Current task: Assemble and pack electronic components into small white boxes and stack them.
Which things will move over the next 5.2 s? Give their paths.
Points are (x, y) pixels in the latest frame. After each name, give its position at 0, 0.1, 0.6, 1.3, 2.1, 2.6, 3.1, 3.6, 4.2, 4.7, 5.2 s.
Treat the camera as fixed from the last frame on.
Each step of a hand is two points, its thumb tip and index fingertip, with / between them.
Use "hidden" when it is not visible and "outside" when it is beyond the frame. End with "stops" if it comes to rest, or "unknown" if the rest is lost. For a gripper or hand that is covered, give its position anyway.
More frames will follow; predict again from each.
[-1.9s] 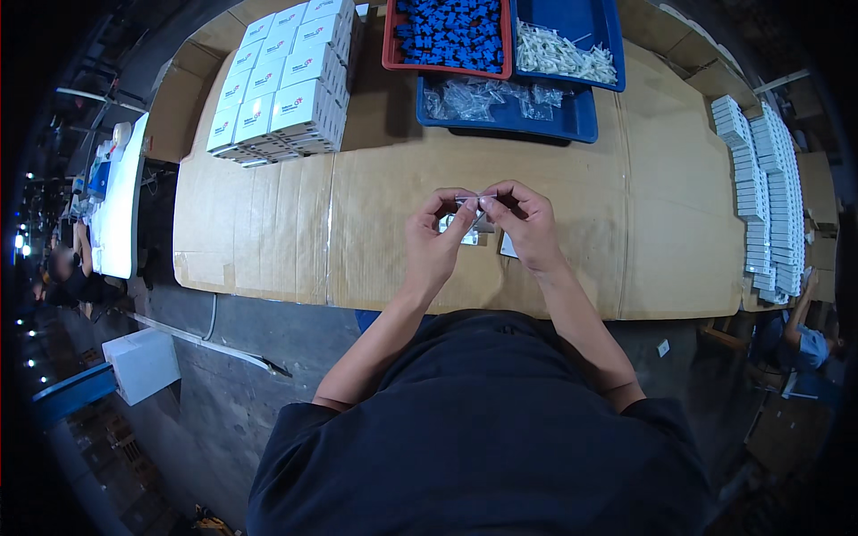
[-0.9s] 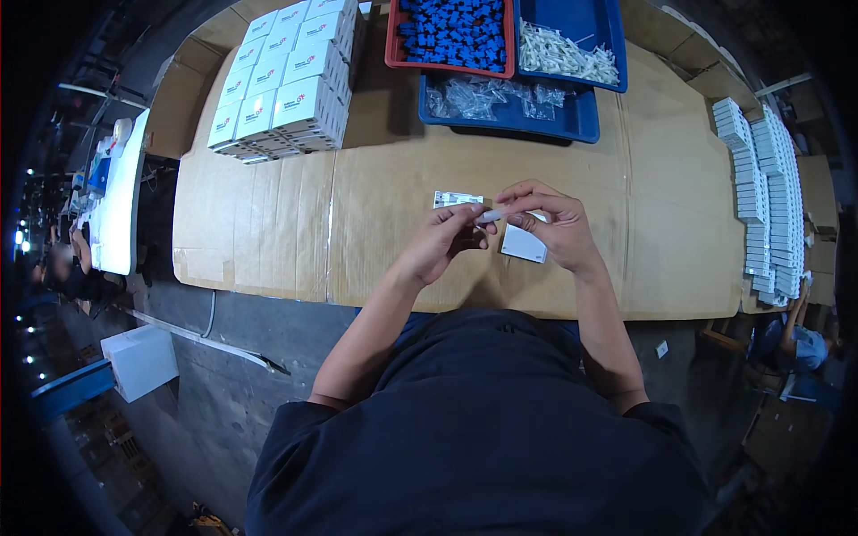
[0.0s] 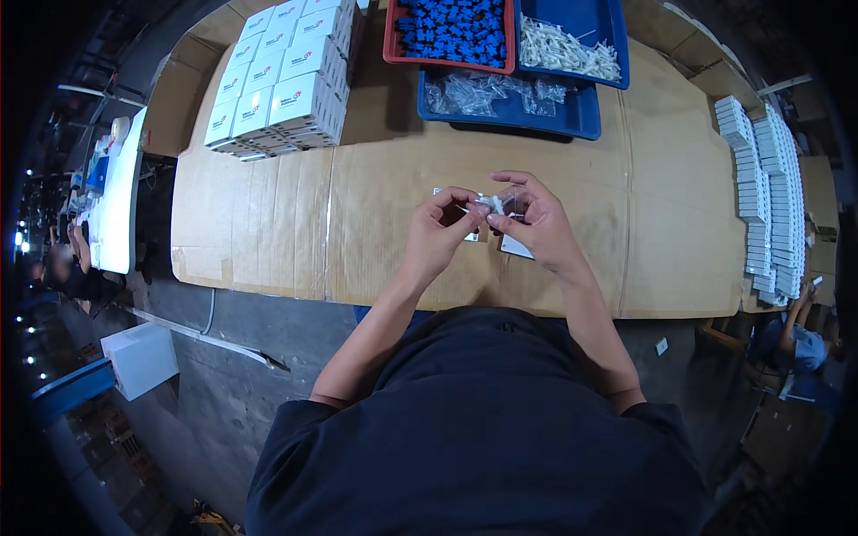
small clear plastic bag of white parts: (493, 205) (494, 203) (490, 201) (485, 200) (483, 206) (476, 202) (475, 203) (475, 204) (462, 209) (455, 215) (454, 224)
left hand: (480, 211)/(480, 201) (480, 208)/(481, 201) (480, 213)/(479, 193) (466, 203)/(467, 193) (474, 219)/(471, 193) (472, 216)/(467, 189) (466, 219)/(467, 190) (472, 221)/(471, 201) (458, 218)/(455, 207) (444, 217)/(443, 209) (441, 239)/(442, 220)
right hand: (493, 219)/(492, 181) (494, 215)/(493, 180) (502, 204)/(497, 189) (504, 201)/(505, 186) (488, 215)/(488, 192) (492, 209)/(488, 191) (490, 212)/(486, 191) (490, 213)/(483, 190) (480, 216)/(474, 204) (471, 222)/(472, 215) (473, 223)/(474, 219)

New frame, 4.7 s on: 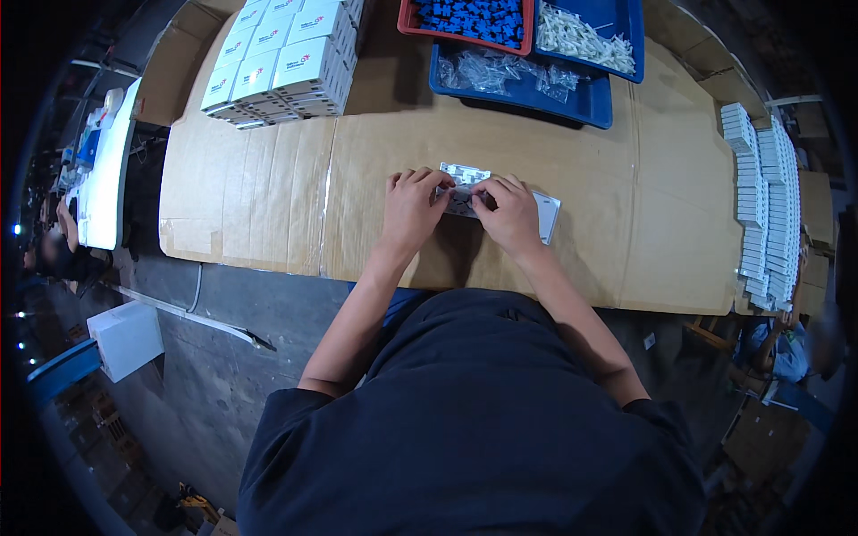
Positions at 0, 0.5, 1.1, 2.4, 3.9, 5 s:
left hand: (448, 195)/(448, 186) (444, 217)/(446, 198) (447, 221)/(446, 200) (457, 215)/(446, 170) (466, 220)/(441, 166) (468, 235)/(445, 190)
right hand: (476, 201)/(478, 194) (478, 203)/(479, 198) (478, 206)/(480, 202) (511, 196)/(510, 192) outside (653, 107)/(685, 128)

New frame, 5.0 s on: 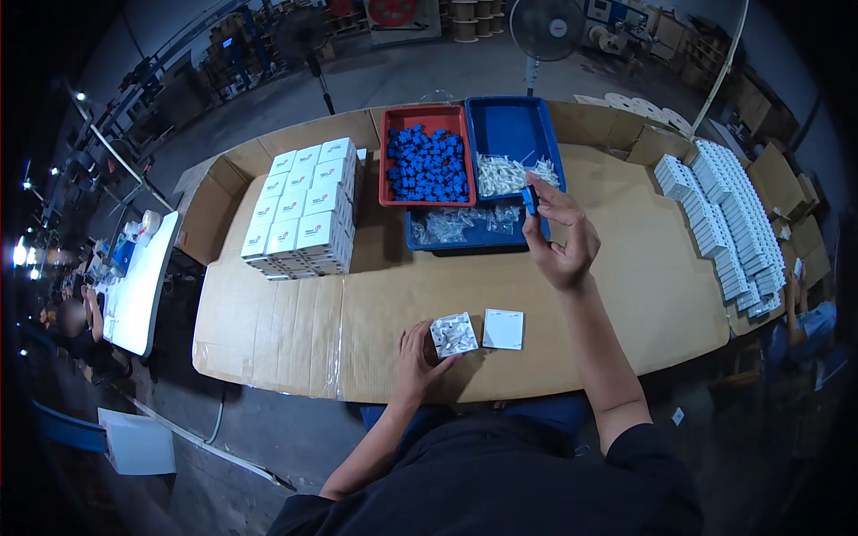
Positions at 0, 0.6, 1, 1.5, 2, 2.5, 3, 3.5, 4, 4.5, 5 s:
small clear plastic bag of white parts: (453, 335) (453, 335) (453, 335) (453, 335) (454, 337) (452, 339) (456, 324) (453, 330) (444, 362) (466, 369) (468, 370)
white square plastic box base: (453, 335) (453, 335) (453, 335) (453, 335) (457, 331) (455, 333) (454, 322) (452, 328) (445, 365) (468, 372) (470, 373)
white square box lid with logo: (503, 330) (503, 330) (503, 330) (503, 330) (503, 330) (503, 330) (504, 327) (515, 321) (515, 316) (512, 342) (481, 357)
small blue connector: (530, 200) (526, 263) (510, 294) (460, 316) (439, 323) (437, 325) (438, 311) (441, 318) (463, 381) (484, 392) (487, 390)
left hand: (456, 358)/(431, 323) (452, 356)/(428, 323) (453, 355)/(425, 319) (456, 356)/(428, 319) (456, 356)/(426, 317) (456, 356)/(425, 316) (463, 355)/(424, 315) (462, 354)/(422, 319) (411, 359)/(445, 344) (432, 364)/(471, 358) (432, 366)/(475, 361)
right hand: (529, 209)/(546, 211) (522, 279)/(535, 275) (505, 309)/(508, 297) (457, 325)/(455, 312) (446, 328)/(440, 315) (450, 335)/(444, 324) (509, 352)/(509, 319) (528, 322)/(528, 319) (510, 332)/(525, 304) (543, 328)/(504, 308) (492, 345)/(466, 332)

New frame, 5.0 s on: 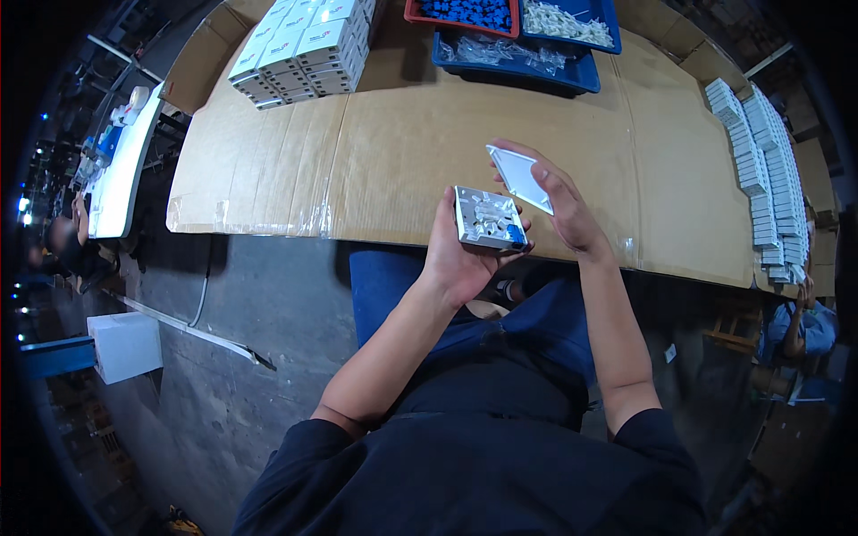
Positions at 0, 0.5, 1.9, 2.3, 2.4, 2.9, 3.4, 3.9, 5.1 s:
white square plastic box base: (489, 220) (490, 220) (494, 227) (495, 227) (495, 227) (492, 229) (489, 239) (479, 249) (532, 199)
white square box lid with logo: (521, 178) (498, 184) (496, 206) (497, 207) (496, 207) (495, 208) (500, 232) (493, 244) (532, 216)
left hand: (448, 193)/(504, 196) (451, 193)/(504, 195) (469, 193)/(507, 199) (471, 192)/(508, 199) (472, 192)/(510, 201) (461, 193)/(504, 198) (463, 190)/(507, 202) (485, 216)/(506, 204) (510, 223)/(495, 178)
right hand: (540, 161)/(502, 148) (503, 185)/(478, 173) (484, 200)/(470, 198) (483, 200)/(472, 202) (482, 201)/(471, 203) (489, 205)/(474, 202) (498, 263)/(489, 199) (495, 258)/(508, 196) (542, 228)/(565, 188)

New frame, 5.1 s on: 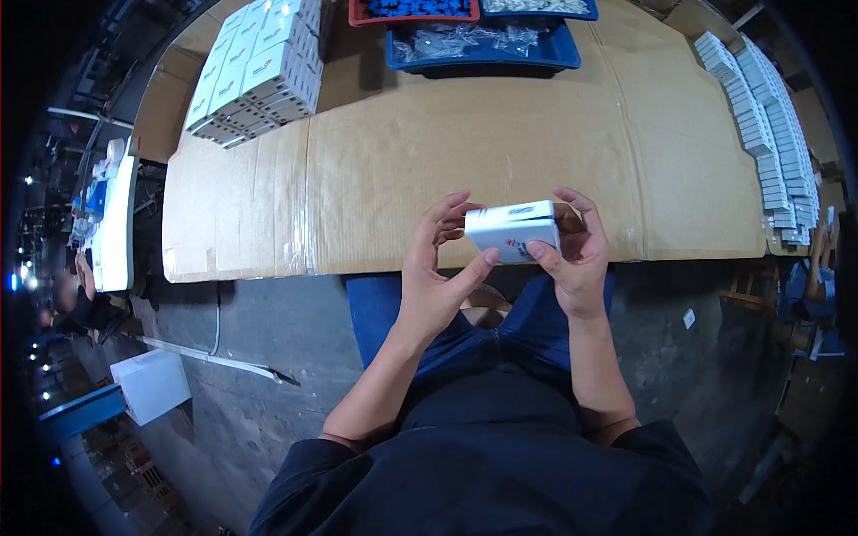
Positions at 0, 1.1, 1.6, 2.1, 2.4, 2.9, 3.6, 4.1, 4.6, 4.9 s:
white square plastic box base: (511, 222) (501, 255) (496, 247) (496, 257) (489, 245) (504, 239) (480, 212) (526, 230) (596, 235) (613, 213)
white square box lid with logo: (515, 237) (501, 268) (496, 259) (497, 266) (492, 256) (504, 251) (524, 241) (538, 233) (596, 238) (613, 217)
left hand: (491, 247)/(469, 197) (491, 280)/(481, 242) (490, 276)/(474, 234) (492, 279)/(484, 245) (498, 271)/(487, 234) (486, 268)/(474, 236) (461, 231)/(456, 205) (511, 282)/(495, 235) (510, 306)/(511, 291) (513, 296)/(513, 284)
right hand: (528, 248)/(551, 194) (504, 285)/(513, 246) (511, 270)/(517, 224) (508, 274)/(512, 245) (511, 262)/(516, 232) (512, 265)/(520, 234) (537, 221)/(536, 187) (506, 276)/(550, 191) (601, 300)/(620, 213) (618, 265)/(629, 194)

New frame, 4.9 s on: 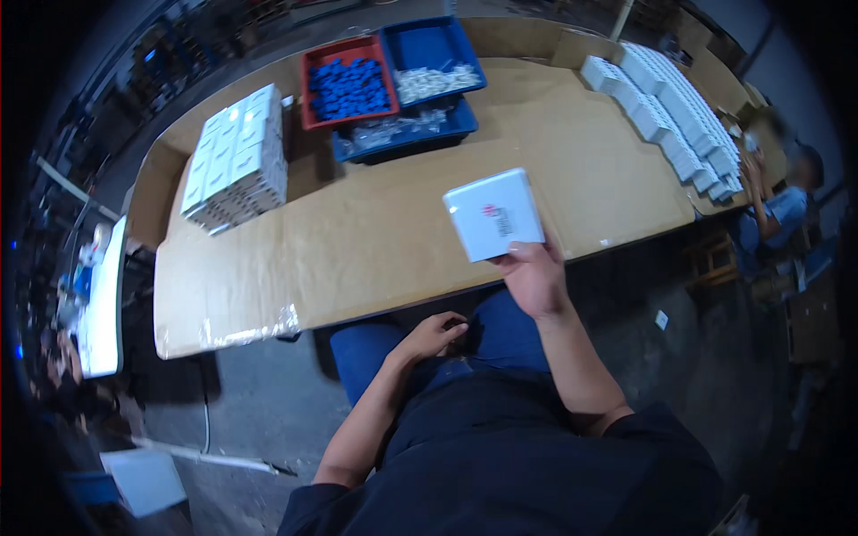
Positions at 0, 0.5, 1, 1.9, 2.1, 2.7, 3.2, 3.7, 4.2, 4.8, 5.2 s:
white square plastic box base: (493, 214) (569, 217) (672, 204) (708, 163) (705, 143) (657, 90) (652, 91) (652, 95) hidden hidden hidden
white square box lid with logo: (495, 217) (567, 218) (672, 205) (706, 164) (704, 143) (657, 91) (652, 91) (652, 96) hidden hidden hidden
left hand: (465, 329)/(465, 323) (466, 329)/(465, 327) (502, 268)/(505, 263) (481, 252)/(478, 244) (481, 256)/(481, 245) (481, 262)/(482, 251) (485, 257)/(485, 247) (484, 265)/(483, 254) (494, 247)/(490, 236) (426, 274)/(425, 258) (412, 292)/(432, 287)
right hand: (508, 246)/(502, 198) (576, 226)/(576, 218) (676, 205)/(676, 204) (705, 162)/(708, 166) (700, 143)/(703, 146) (649, 89)/(654, 93) (644, 88)/(655, 89) (645, 93)/(659, 93) (622, 167)/(616, 162) (496, 247)/(490, 244) (387, 192)/(384, 185)

